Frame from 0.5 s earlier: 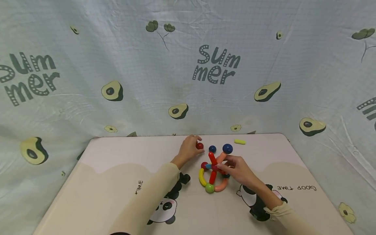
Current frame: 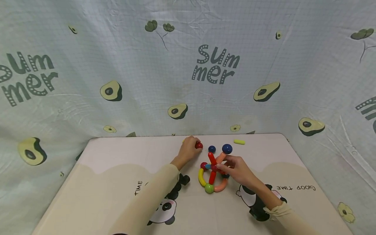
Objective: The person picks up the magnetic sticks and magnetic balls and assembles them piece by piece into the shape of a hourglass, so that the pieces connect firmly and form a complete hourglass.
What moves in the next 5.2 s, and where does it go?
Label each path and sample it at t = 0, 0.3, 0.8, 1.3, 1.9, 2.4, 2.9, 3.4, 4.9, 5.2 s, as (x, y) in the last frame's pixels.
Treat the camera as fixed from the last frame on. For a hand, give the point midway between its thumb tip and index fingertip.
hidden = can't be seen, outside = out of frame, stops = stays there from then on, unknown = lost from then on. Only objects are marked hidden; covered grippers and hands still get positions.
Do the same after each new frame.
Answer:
red magnetic ball: (199, 146) (200, 146) (201, 144) (204, 144) (203, 148) (206, 148) stops
left hand: (199, 146) (199, 146) (199, 144) (201, 144) (199, 148) (202, 148) (205, 150) (205, 151) (188, 144) (188, 147)

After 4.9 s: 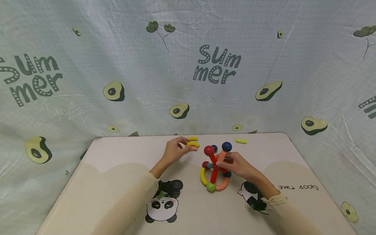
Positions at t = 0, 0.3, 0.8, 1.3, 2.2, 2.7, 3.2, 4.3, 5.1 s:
red magnetic ball: (209, 151) (209, 151) (209, 151) (209, 151) (209, 151) (209, 151) (209, 151) (206, 159) (206, 159)
peach curved magnetic stick: (193, 149) (192, 149) (191, 148) (191, 151) (199, 142) (207, 138) (208, 140) (209, 149) (209, 149)
left hand: (189, 144) (190, 147) (190, 148) (192, 151) (199, 139) (206, 135) (207, 137) (210, 146) (209, 147)

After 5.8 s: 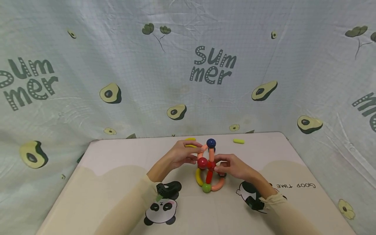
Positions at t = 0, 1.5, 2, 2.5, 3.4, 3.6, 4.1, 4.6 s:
red magnetic ball: (202, 163) (185, 162) stops
peach curved magnetic stick: (201, 151) (186, 149) stops
multicolored magnetic stick-and-ball structure: (210, 168) (197, 165) stops
short lime-green magnetic stick: (239, 141) (239, 141) (239, 141) (238, 140) (237, 144) (237, 145) (233, 147) (224, 150)
left hand: (201, 148) (184, 146) stops
right hand: (209, 165) (212, 147) (228, 140) (235, 140) (235, 145) (235, 145) (230, 147) (222, 150)

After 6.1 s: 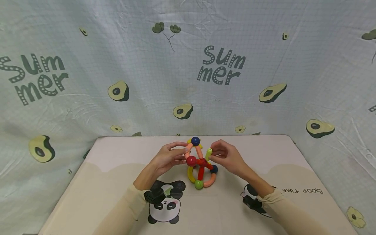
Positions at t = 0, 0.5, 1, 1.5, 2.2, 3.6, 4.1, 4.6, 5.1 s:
right hand: (207, 154) (204, 155) (203, 155) (206, 155) (217, 150) (218, 150) (214, 150) stops

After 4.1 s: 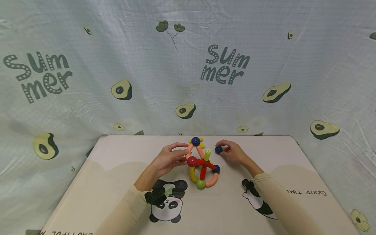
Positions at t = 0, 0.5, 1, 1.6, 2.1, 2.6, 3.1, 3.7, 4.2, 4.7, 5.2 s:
dark blue magnetic ball: (219, 149) (219, 148) (219, 147) (220, 139) (216, 140) (211, 146) (208, 145) stops
right hand: (216, 150) (217, 149) (217, 147) (218, 140) (214, 141) (209, 146) (206, 147) (205, 146) (205, 147) (211, 141) (207, 140)

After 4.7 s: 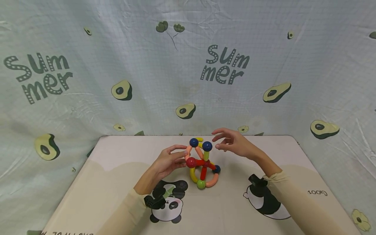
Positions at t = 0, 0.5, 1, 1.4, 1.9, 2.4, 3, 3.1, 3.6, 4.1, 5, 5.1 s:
yellow curved magnetic stick: (200, 145) (200, 145) (200, 145) (200, 143) (201, 144) (216, 147) (219, 147) (219, 148) (220, 148) (222, 143) (211, 131) (210, 131)
right hand: (211, 142) (207, 141) (200, 143) (196, 143) (200, 146) (215, 148) (216, 148) (216, 148) (216, 148) (216, 143) (206, 130) (205, 130)

